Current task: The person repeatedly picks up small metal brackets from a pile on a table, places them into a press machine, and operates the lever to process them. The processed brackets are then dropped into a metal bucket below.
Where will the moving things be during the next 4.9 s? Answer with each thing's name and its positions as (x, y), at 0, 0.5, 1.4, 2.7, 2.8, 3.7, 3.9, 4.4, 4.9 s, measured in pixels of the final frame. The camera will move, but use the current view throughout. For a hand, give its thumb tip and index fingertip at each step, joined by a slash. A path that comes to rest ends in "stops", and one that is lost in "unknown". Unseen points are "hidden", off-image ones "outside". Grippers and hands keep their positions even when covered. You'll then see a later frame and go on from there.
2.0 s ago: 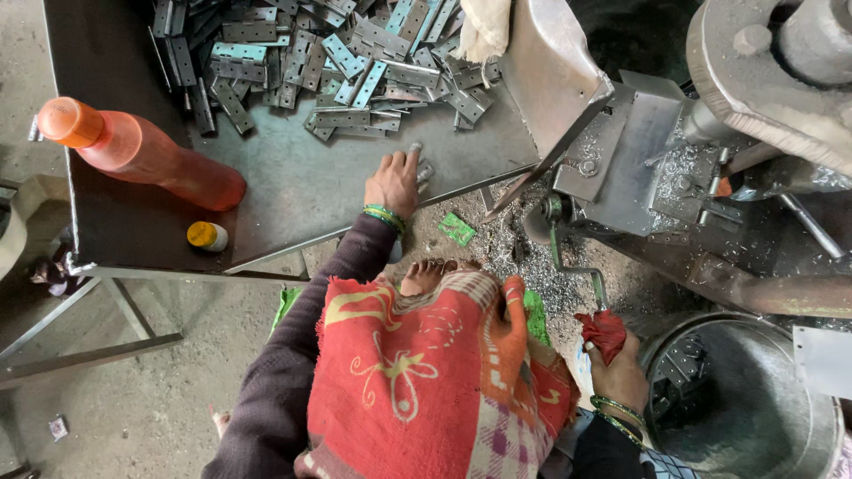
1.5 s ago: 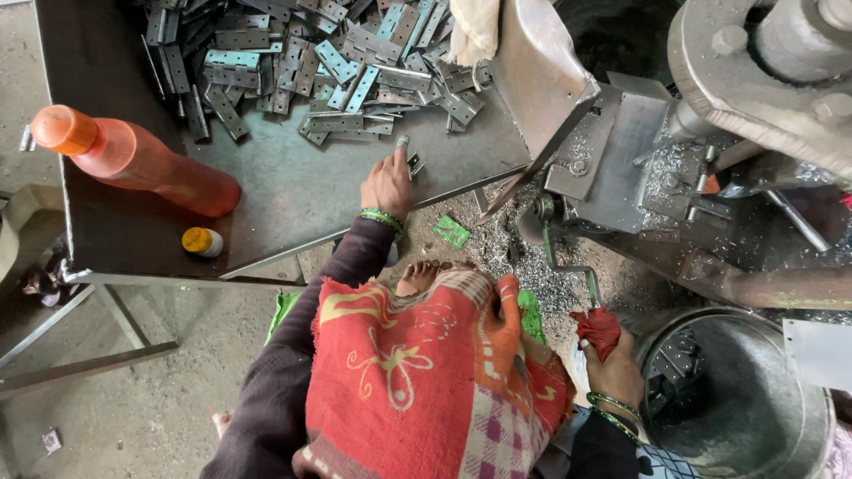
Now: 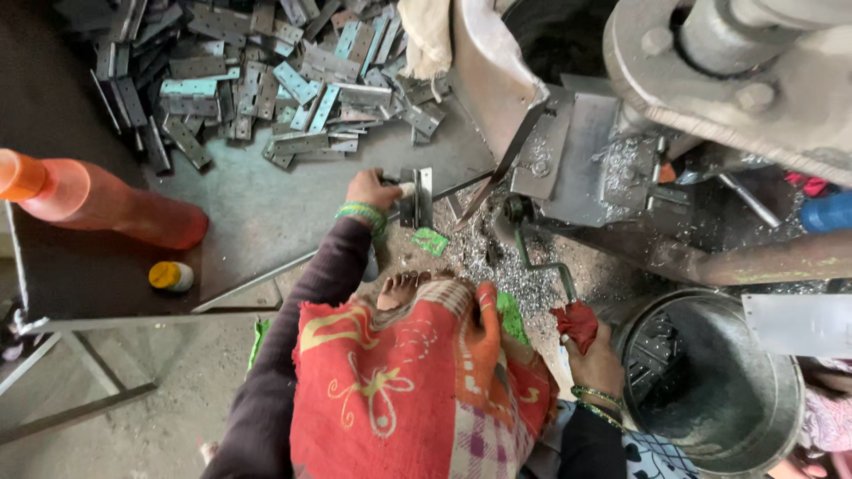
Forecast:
steel hinge bracket: (415, 198) (419, 200) (574, 202) (581, 172) (581, 176) (588, 166) (589, 162) (595, 147) (599, 134)
left hand: (404, 187)/(392, 179) (400, 189)/(397, 186) (566, 203)/(556, 174) (579, 207)/(583, 164) (577, 209)/(581, 167) (575, 194)/(583, 161) (583, 193)/(585, 158) (584, 177)/(595, 148) (583, 161)/(594, 135)

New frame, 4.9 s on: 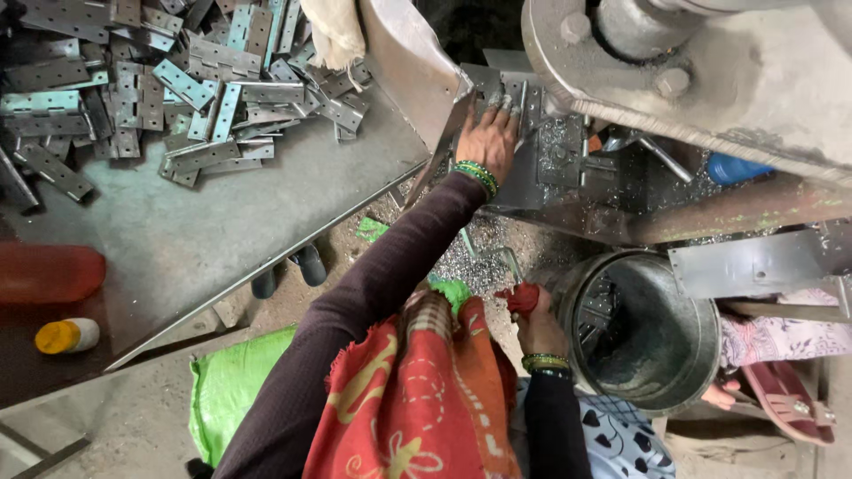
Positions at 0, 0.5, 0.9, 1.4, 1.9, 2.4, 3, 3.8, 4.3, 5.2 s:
crank lever with red cloth grip: (520, 286) (534, 273) (518, 275) (518, 277) (534, 269) (539, 262) (538, 264) (522, 281) (528, 278) (529, 276)
steel hinge bracket: (518, 108) (519, 156) (520, 185) (515, 178) (509, 150) (510, 155) (510, 146) (514, 138) (513, 122) (516, 122)
left hand: (506, 136)/(514, 109) (520, 201)/(506, 150) (515, 187)/(530, 170) (518, 207)/(521, 164) (508, 161)/(505, 125) (503, 195)/(501, 154) (494, 177)/(503, 140) (498, 170)/(506, 141) (505, 148)/(508, 122) (502, 156)/(513, 127)
right hand: (516, 312)/(541, 283) (536, 308)/(559, 273) (513, 304)/(536, 277) (515, 306)/(537, 278) (531, 302)/(559, 277) (536, 290)/(568, 271) (538, 297)/(568, 273) (514, 303)/(545, 279) (522, 303)/(554, 280) (527, 309)/(555, 283)

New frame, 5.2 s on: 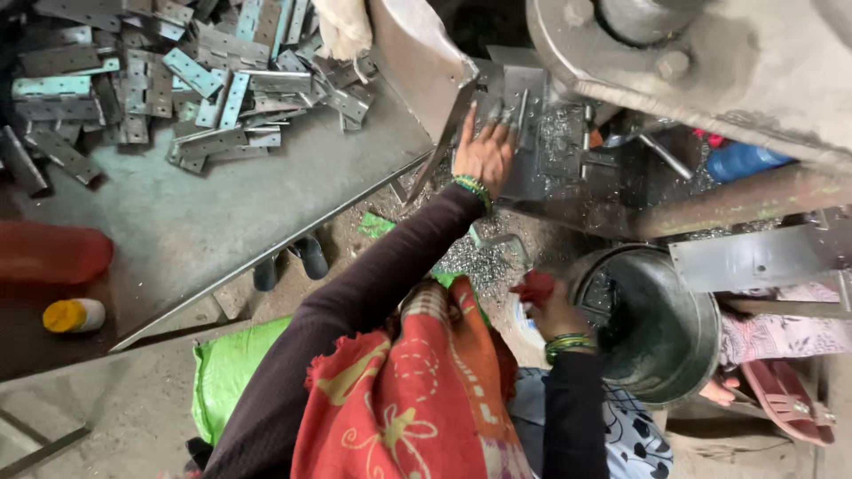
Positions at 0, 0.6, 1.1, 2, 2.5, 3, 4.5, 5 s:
steel hinge bracket: (518, 120) (524, 101) hidden hidden hidden hidden hidden hidden
steel hinge bracket: (345, 104) (345, 104) (345, 104) (342, 88) (463, 166) (509, 171) (514, 144) (520, 138)
left hand: (504, 153)/(515, 126) (496, 167)/(509, 143) (478, 192)/(489, 170) (365, 113)/(363, 98) (465, 166)/(453, 155) (499, 178)/(496, 145) (503, 176)/(509, 144) (509, 170)/(512, 143)

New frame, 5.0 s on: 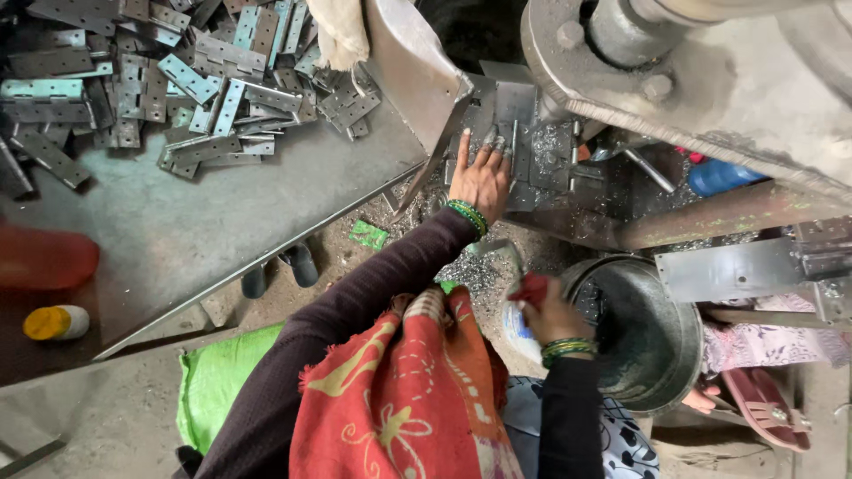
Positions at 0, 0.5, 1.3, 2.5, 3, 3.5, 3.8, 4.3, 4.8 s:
steel hinge bracket: (510, 150) (507, 145) (506, 137) (512, 149) (521, 191) (513, 179) (507, 175) (504, 167) (504, 162)
left hand: (499, 181)/(502, 155) (495, 180)/(501, 147) (492, 165)/(498, 141) (516, 194)/(504, 145) (512, 191)/(523, 177) (492, 192)/(498, 160) (503, 207)/(495, 160) (491, 191)/(495, 158) (489, 193)/(497, 162)

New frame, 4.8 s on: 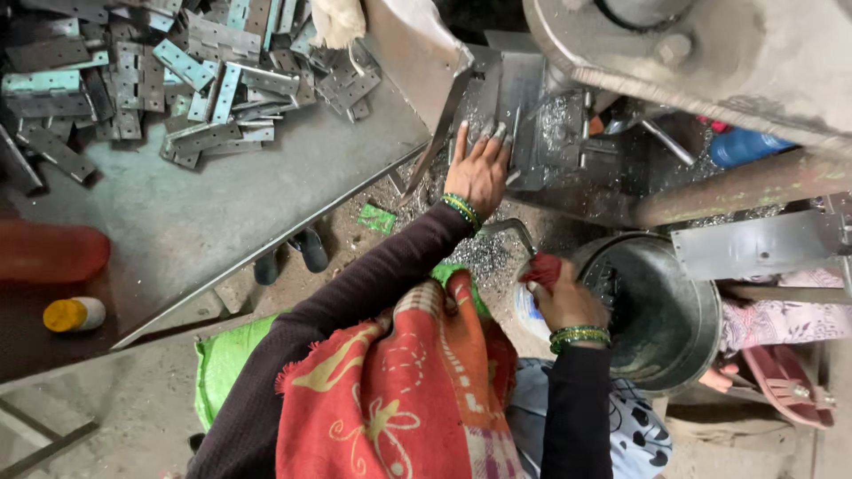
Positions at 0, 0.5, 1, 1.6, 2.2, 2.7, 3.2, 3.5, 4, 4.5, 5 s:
crank lever with red cloth grip: (538, 258) (530, 264) (524, 269) (528, 268) (527, 268) (527, 263) (529, 265) (521, 265) stops
steel hinge bracket: (511, 137) (514, 136) (518, 122) (516, 108) (522, 84) (522, 84) (523, 29) hidden hidden hidden hidden
left hand: (497, 170)/(505, 138) (498, 171)/(506, 141) (503, 158)/(509, 129) (503, 144)/(514, 113) (499, 147)/(512, 120) (496, 168)/(505, 132) (517, 127)/(520, 92) (387, 186)/(393, 156) (244, 181)/(220, 156) (268, 175)/(253, 148) (277, 174)/(267, 147)
right hand: (535, 291)/(562, 268) (526, 292)/(554, 270) (520, 298)/(548, 272) (527, 300)/(555, 275) (524, 298)/(551, 272) (525, 291)/(554, 264) (528, 294)/(558, 266) (514, 290)/(543, 264) (510, 275)/(538, 250) (501, 285)/(501, 274) (538, 272)/(540, 260)

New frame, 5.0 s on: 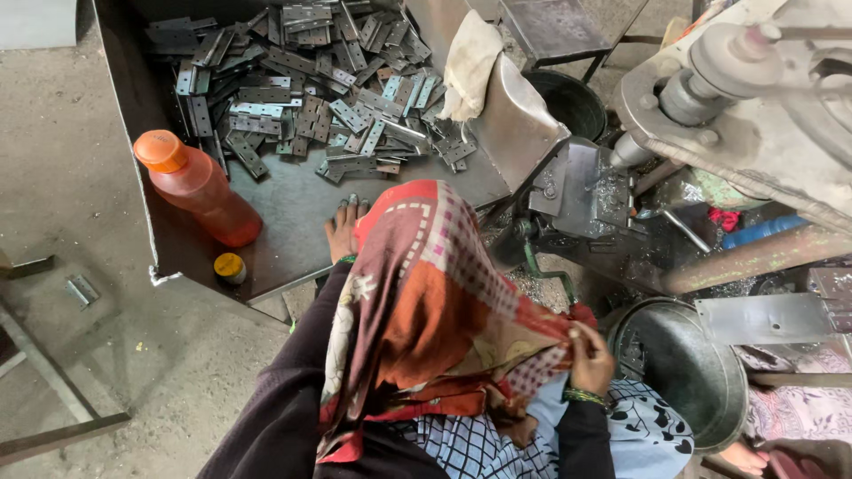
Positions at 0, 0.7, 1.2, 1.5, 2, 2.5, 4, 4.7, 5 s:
crank lever with red cloth grip: (576, 306) (576, 306) (576, 306) (576, 306) (576, 306) (576, 306) (561, 315) stops
grey steel hinge bracket: hidden hidden hidden hidden hidden hidden (351, 188) (349, 217) (345, 219)
left hand: (368, 216)/(365, 195) (362, 226)/(352, 206) (359, 236)/(350, 216) (355, 248)/(347, 224) (327, 241)/(319, 221) (328, 237)/(315, 221) (359, 224)/(342, 196) (339, 209)/(329, 199) (322, 208)/(313, 201)
right hand: (570, 337)/(571, 328) (532, 346)/(536, 339) (528, 358)/(530, 347) (539, 355)/(544, 341) (469, 349)/(479, 334) (445, 364)/(442, 336) (547, 341)/(576, 342) (546, 352)/(569, 356) (543, 351)/(569, 352)

